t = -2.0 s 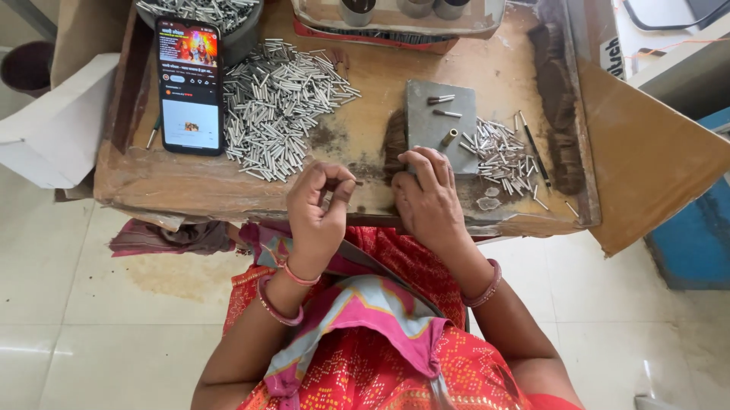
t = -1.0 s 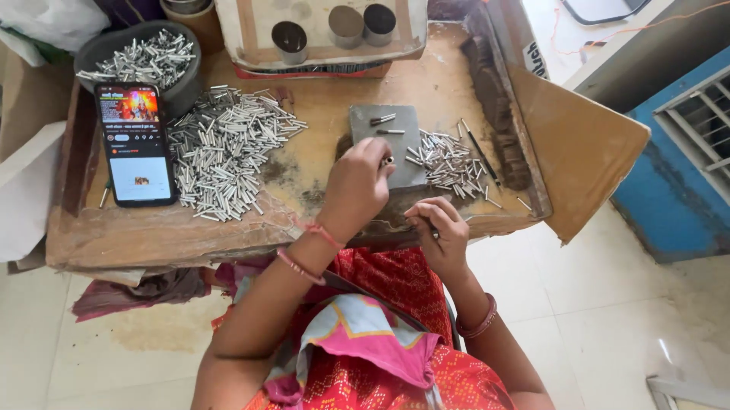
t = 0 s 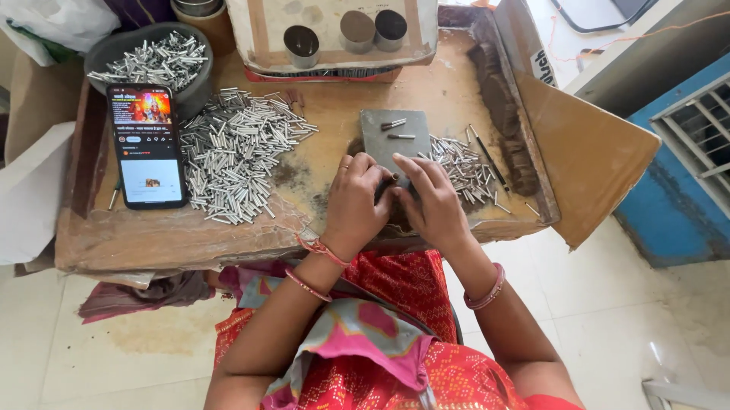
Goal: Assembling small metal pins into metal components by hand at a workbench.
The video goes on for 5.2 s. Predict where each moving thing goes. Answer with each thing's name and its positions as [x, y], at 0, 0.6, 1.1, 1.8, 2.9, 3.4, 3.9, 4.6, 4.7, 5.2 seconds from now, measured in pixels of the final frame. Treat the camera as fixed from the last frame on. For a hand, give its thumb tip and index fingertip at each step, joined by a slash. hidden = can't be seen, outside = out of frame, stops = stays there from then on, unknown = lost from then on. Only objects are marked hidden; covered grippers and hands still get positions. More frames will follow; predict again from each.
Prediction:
left hand: [391, 188]/[386, 176] [391, 189]/[386, 178] [400, 205]/[397, 200] [328, 231]/[326, 228] [271, 228]/[278, 220] [311, 220]/[314, 212] [380, 242]/[380, 233] [377, 254]/[379, 248] stops
right hand: [398, 190]/[396, 160] [400, 174]/[398, 162] [415, 200]/[413, 197] [377, 216]/[376, 208] [380, 240]/[381, 236] [379, 236]/[380, 232] [398, 233]/[390, 235] [393, 256]/[389, 246] [399, 251]/[397, 245] [402, 250]/[401, 246]

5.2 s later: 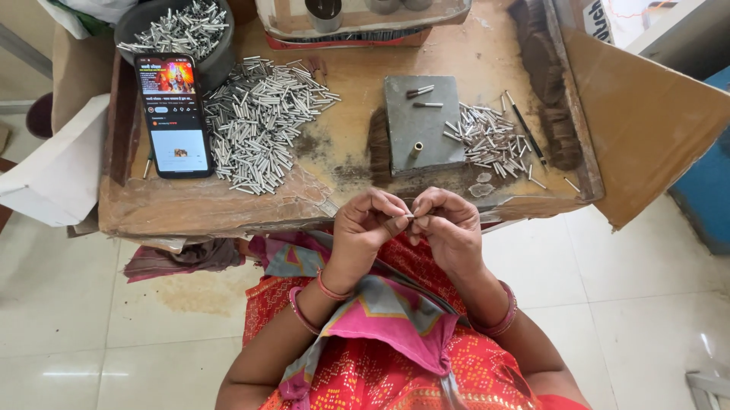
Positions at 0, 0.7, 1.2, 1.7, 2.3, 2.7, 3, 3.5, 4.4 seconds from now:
small silver metal pin: [409, 216] [409, 224] [412, 227] [418, 232] [422, 232] [411, 204] hidden hidden hidden
left hand: [404, 219]/[396, 216] [408, 231]/[401, 226] [410, 232]/[405, 230] [414, 231]/[405, 231] [418, 229]/[403, 234] [409, 209]/[401, 216] [378, 127]/[371, 108] [382, 131]/[373, 127] [355, 149]/[356, 138]
right hand: [426, 217]/[424, 212] [419, 227]/[416, 220] [419, 234]/[419, 223] [425, 234]/[427, 226] [425, 234]/[430, 230] [415, 210]/[419, 205] [466, 141]/[472, 134] [412, 138]/[406, 127] [374, 146]/[372, 138]

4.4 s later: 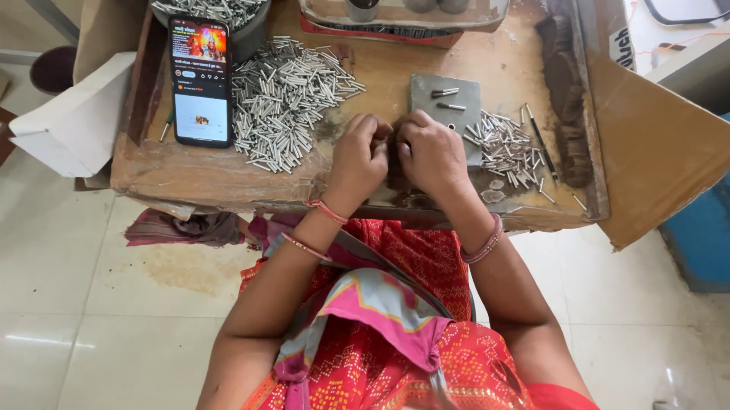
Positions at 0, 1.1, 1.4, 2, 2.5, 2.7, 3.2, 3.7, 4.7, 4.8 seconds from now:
left hand: [381, 144]/[384, 133] [425, 194]/[425, 190] [435, 208]/[435, 212] [316, 141]/[326, 121] [365, 151]/[370, 147] [410, 186]/[424, 179] [430, 210]/[443, 197] [435, 225]/[446, 216] [432, 223]/[425, 219] [433, 225]/[426, 220]
right hand: [400, 143]/[399, 135] [418, 247]/[413, 245] [439, 221]/[453, 207] [449, 198]/[448, 194] [446, 192]/[448, 189] [445, 192]/[442, 189] [447, 200]/[439, 197] [450, 227]/[445, 217] stops

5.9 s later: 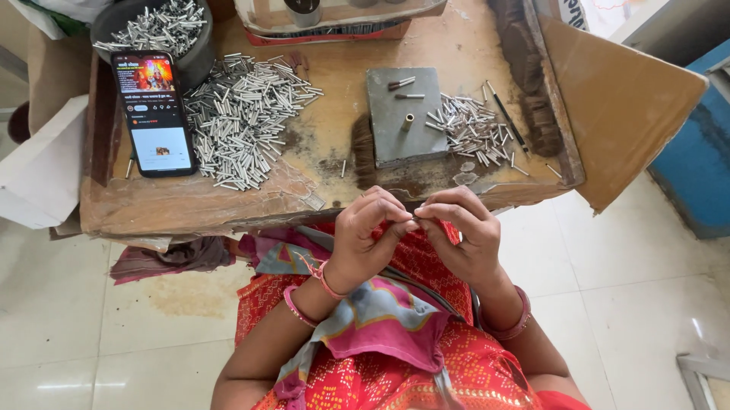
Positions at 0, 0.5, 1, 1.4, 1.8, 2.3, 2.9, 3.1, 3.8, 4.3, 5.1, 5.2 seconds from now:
small silver metal pin: [414, 218] [381, 191] [367, 206] [378, 215] [380, 216] [387, 222] [390, 228] [389, 228] [396, 242] [416, 168] hidden hidden
left hand: [414, 223]/[402, 219] [342, 192]/[330, 196] [361, 207]/[355, 208] [369, 207]/[369, 213] [373, 210]/[369, 213] [381, 216]/[378, 225] [386, 223]/[374, 226] [388, 225]/[374, 228] [392, 241]/[380, 243] [358, 195]/[363, 183] [337, 166]/[341, 155] [346, 176]/[352, 160]
right hand: [421, 219]/[422, 210] [385, 193]/[386, 184] [377, 209]/[376, 201] [385, 217]/[390, 209] [386, 217]/[392, 211] [395, 221]/[401, 218] [392, 228]/[399, 223] [392, 228]/[399, 225] [404, 245]/[404, 237] [426, 174]/[427, 171] [372, 174]/[368, 166] [373, 173]/[370, 166]

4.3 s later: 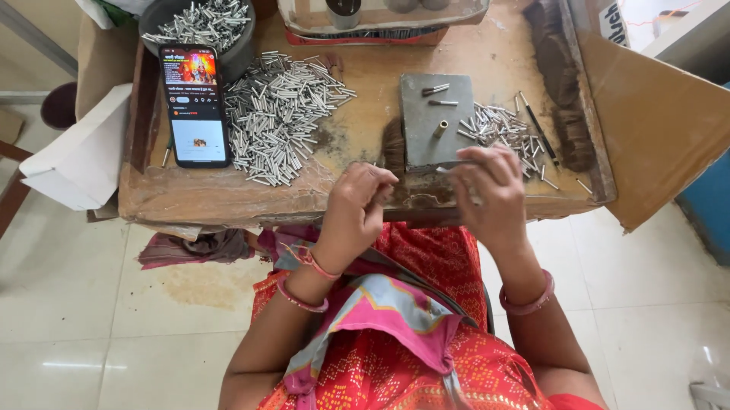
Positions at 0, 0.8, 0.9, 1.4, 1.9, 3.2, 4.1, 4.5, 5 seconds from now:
small brass tube: [440, 129] [440, 129] [440, 129] [440, 129] [440, 129] [427, 143] [418, 149] [418, 153] [427, 144]
left hand: [384, 192]/[390, 181] [364, 162]/[369, 152] [372, 173]/[379, 157] [387, 171]/[385, 167] [408, 210]/[409, 204] [432, 151]/[421, 144] [430, 148]/[423, 142] [426, 157]/[419, 147] [444, 165]/[439, 152]
right hand: [452, 176]/[454, 174] [398, 173]/[394, 165] [399, 172]/[396, 165] [406, 165]/[406, 157] [421, 206]/[414, 207] [450, 154]/[450, 152] [441, 156]/[434, 127] [439, 141]/[434, 119] [455, 150]/[454, 151]

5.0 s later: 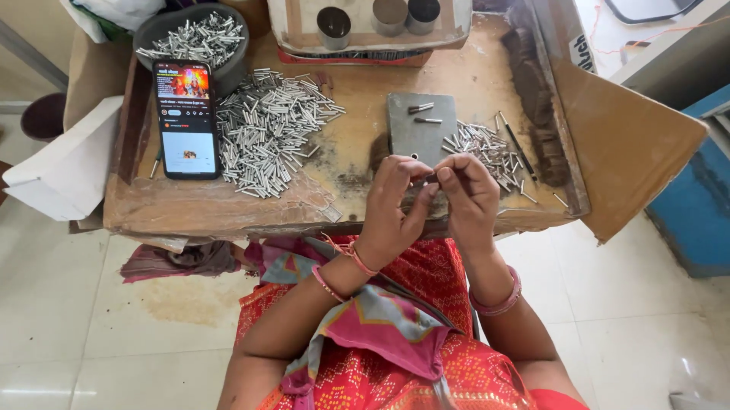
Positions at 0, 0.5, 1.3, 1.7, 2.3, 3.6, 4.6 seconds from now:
small silver metal pin: hidden hidden hidden hidden hidden [417, 229] [429, 240]
left hand: [432, 185]/[427, 173] [389, 210]/[386, 210] [322, 161]/[318, 152] [369, 201]/[377, 190] [414, 230]/[421, 220] [413, 235]/[406, 232] [423, 236]/[414, 240]
right hand: [442, 171]/[440, 172] [448, 209]/[447, 207] [416, 235]/[418, 229] [415, 228]/[418, 223] [432, 224]/[425, 225] [433, 234]/[432, 229] [433, 242]/[437, 237]

